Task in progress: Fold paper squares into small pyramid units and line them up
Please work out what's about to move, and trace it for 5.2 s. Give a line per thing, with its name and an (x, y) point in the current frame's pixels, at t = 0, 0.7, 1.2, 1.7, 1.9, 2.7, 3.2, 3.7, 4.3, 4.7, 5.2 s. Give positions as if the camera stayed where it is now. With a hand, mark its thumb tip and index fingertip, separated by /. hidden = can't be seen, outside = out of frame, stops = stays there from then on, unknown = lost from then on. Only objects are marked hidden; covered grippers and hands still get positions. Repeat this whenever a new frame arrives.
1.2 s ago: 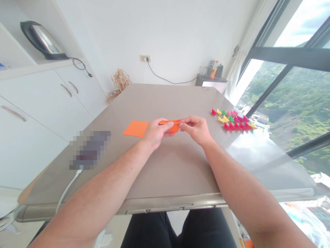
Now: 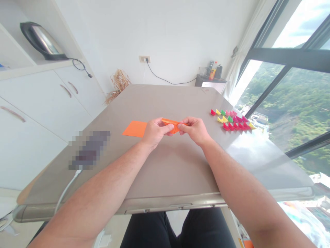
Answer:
left hand: (176, 125)/(174, 124) (175, 124)/(173, 125) (174, 123)/(172, 125) (172, 122)/(170, 124) (171, 122)/(170, 124) (175, 125)/(173, 127) (172, 123)/(169, 126) (168, 121)/(166, 124) (171, 123)/(170, 126) (175, 127)/(174, 128) (173, 124)/(174, 129)

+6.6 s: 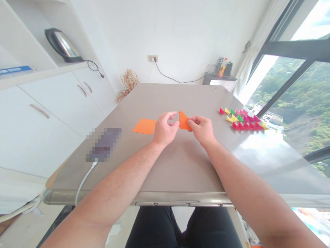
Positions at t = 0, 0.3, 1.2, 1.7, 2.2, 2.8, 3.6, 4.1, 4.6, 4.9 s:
folded orange paper: (184, 121) (182, 128) (184, 126) (184, 127) (184, 127) (184, 127) (183, 128) (182, 129) (180, 124) (180, 125)
left hand: (179, 123)/(178, 114) (180, 122)/(178, 121) (179, 123)/(179, 121) (177, 124)/(178, 122) (183, 123)/(178, 124) (184, 124)/(181, 124) (181, 122)/(180, 125) (184, 125)/(182, 127) (180, 121)/(177, 123) (181, 122)/(179, 123)

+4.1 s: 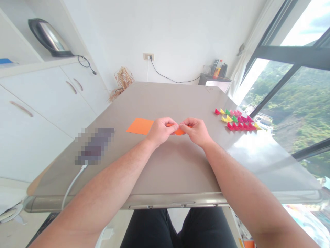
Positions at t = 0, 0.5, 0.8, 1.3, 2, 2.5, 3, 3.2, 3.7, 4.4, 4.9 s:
left hand: (180, 126)/(177, 127) (176, 121)/(173, 123) (176, 122)/(175, 123) (179, 125)/(177, 126) (179, 125)/(177, 128) (180, 127)/(178, 129) (175, 123)/(173, 124) (175, 122)/(172, 122) (177, 125)/(176, 123) (175, 125)/(174, 126) (171, 121)/(169, 122)

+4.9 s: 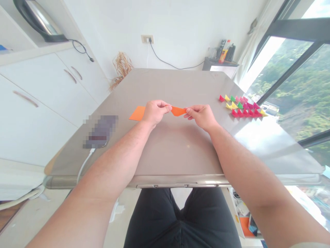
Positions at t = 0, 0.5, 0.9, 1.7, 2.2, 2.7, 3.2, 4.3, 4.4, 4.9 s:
folded orange paper: (178, 111) (175, 104) (172, 107) (177, 111) (178, 112) (180, 111) (182, 114) stops
left hand: (173, 107)/(171, 108) (177, 104)/(176, 105) (179, 107)/(177, 104) (182, 113)/(181, 102) (182, 113)/(180, 102) (184, 116)/(187, 107) (183, 119)/(189, 107) (180, 107)/(184, 106) stops
right hand: (184, 109)/(184, 112) (183, 112)/(179, 111) (180, 114)/(180, 118) (178, 115)/(180, 116) (180, 115)/(179, 116) (183, 116)/(179, 111) (184, 115)/(184, 116) (185, 112)/(184, 108) stops

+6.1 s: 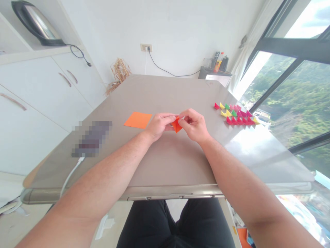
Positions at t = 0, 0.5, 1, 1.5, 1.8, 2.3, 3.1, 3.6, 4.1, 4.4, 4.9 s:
folded orange paper: (177, 124) (175, 119) (176, 119) (177, 118) (178, 121) (177, 122) (177, 122) (177, 123) (176, 118) stops
left hand: (177, 117)/(181, 118) (174, 117)/(175, 110) (174, 111)/(177, 115) (178, 118)/(174, 116) (179, 119)/(176, 118) (178, 120)/(175, 119) (176, 118)/(174, 120) (177, 119)/(174, 118) (173, 114)/(171, 109) (173, 114)/(172, 109) (176, 119)/(175, 118)
right hand: (181, 121)/(180, 121) (183, 122)/(177, 117) (178, 120)/(177, 118) (178, 118)/(179, 118) (179, 119)/(179, 121) (179, 119)/(180, 120) (180, 120)/(178, 120) (180, 120)/(178, 120) (177, 119)/(179, 118) (178, 118)/(180, 114) (180, 120)/(179, 118)

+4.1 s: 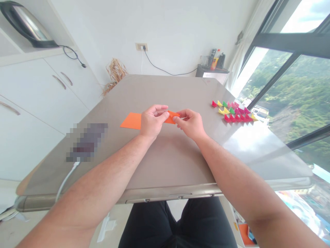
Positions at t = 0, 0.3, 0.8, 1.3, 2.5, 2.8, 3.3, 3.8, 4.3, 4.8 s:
left hand: (169, 113)/(168, 109) (170, 113)/(169, 108) (173, 118)/(172, 117) (172, 120)/(170, 122) (174, 124)/(172, 128) (174, 120)/(173, 125) (175, 118)/(172, 113) (174, 119)/(173, 116) (174, 119)/(173, 117) (172, 116)/(170, 115)
right hand: (174, 118)/(176, 117) (175, 118)/(177, 113) (177, 119)/(176, 117) (179, 124)/(180, 125) (175, 126)/(180, 132) (177, 120)/(178, 122) (176, 120)/(179, 124) (176, 121)/(179, 124) (175, 121)/(179, 124) (174, 120)/(176, 118)

